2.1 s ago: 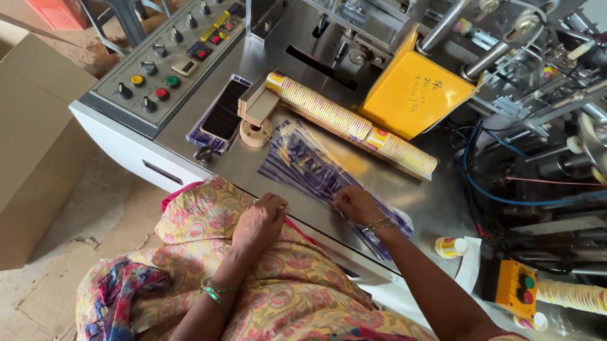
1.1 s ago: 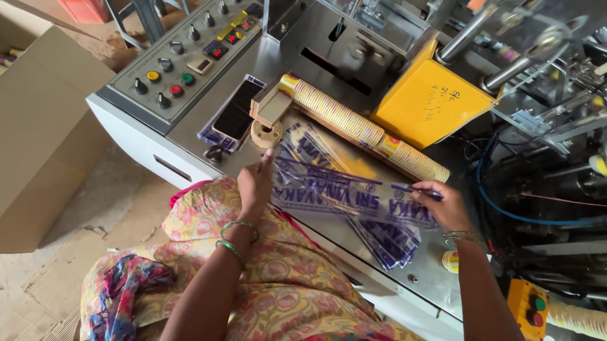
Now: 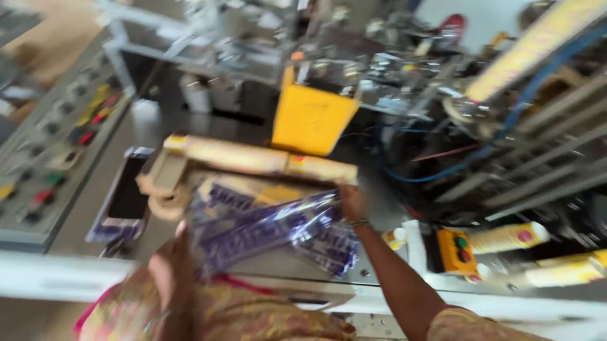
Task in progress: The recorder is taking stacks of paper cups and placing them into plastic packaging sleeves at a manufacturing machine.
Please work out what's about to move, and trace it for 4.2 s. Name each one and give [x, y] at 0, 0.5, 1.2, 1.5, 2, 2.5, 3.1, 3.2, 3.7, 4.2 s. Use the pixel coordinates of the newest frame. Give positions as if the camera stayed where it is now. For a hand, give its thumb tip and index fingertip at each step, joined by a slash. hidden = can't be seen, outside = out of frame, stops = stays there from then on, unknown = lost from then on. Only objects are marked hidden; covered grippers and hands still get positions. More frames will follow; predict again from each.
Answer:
clear plastic sleeve with purple print: [270, 230] [264, 242] [462, 155] [371, 159] [261, 243] [226, 317] [135, 305] [160, 304] [180, 281] [219, 253]
clear plastic sleeve with purple print: [270, 232] [296, 231] [217, 251] stops
left hand: [184, 228]/[184, 251] [211, 238]/[202, 254] [188, 232]/[178, 240] [281, 246]/[267, 220] [238, 253]/[235, 247] [197, 331]/outside [171, 327]/outside [198, 313]/[172, 334] [192, 303]/[175, 316] [192, 263]/[196, 260]
right hand: [340, 184]/[342, 190] [225, 245]/[222, 233] [537, 125]/[531, 121] [400, 125]/[399, 118] [253, 231]/[243, 218] [285, 233]/[286, 227] [242, 269]/[234, 260] [208, 306]/[200, 295] [212, 280]/[220, 280] [229, 284]/[237, 286]

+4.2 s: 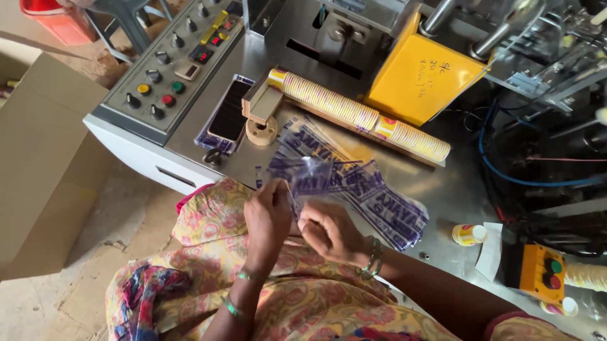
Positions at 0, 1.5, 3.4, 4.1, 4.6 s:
clear plastic sleeve with purple print: [303, 185] [282, 189] [271, 228] [286, 228] [296, 242]
long stack of yellow paper cups: [322, 99] [272, 206] [272, 228] [287, 220] [299, 237]
left hand: [278, 187]/[281, 186] [242, 173]/[242, 170] [291, 274]/[283, 272] [265, 239]/[238, 205] [270, 229]/[273, 208]
right hand: [308, 214]/[316, 218] [240, 158]/[215, 172] [321, 286]/[328, 271] [308, 210]/[311, 216] [311, 222]/[322, 224]

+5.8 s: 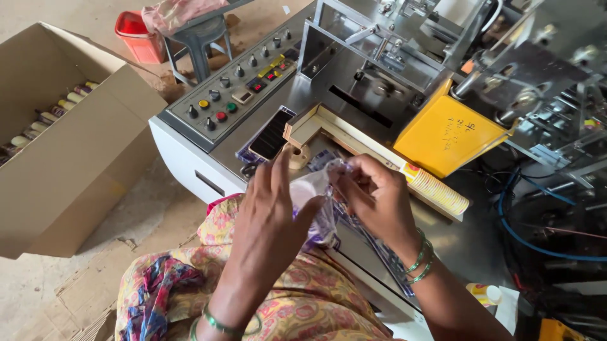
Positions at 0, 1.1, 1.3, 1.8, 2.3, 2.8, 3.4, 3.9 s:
clear plastic sleeve with purple print: [318, 199] [347, 227] [355, 219] [341, 211] [338, 212] [339, 214] [328, 219] [35, 137]
long stack of yellow paper cups: [305, 199] [345, 239] [353, 236] [338, 224] [334, 226] [337, 226] [328, 227] [35, 137]
left hand: [318, 197]/[293, 157] [333, 224]/[348, 218] [336, 225]/[349, 230] [336, 222]/[334, 201] [332, 223]/[329, 210] [328, 217]/[337, 223] [324, 241]/[314, 201] [88, 167]/[46, 161]
right hand: [337, 181]/[338, 174] [350, 246]/[340, 234] [358, 202]/[349, 194] [350, 195]/[341, 193] [345, 229]/[354, 194] [349, 223]/[349, 206] [364, 218]/[366, 216] [434, 188]/[441, 186]

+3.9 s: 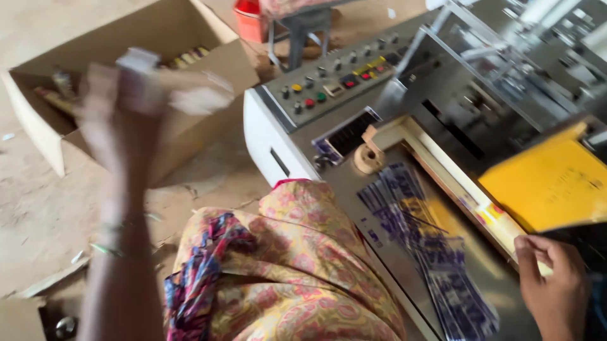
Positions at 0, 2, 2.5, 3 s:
short stack of yellow paper cups: [512, 237] [530, 147] stops
long stack of yellow paper cups: hidden hidden outside [509, 238]

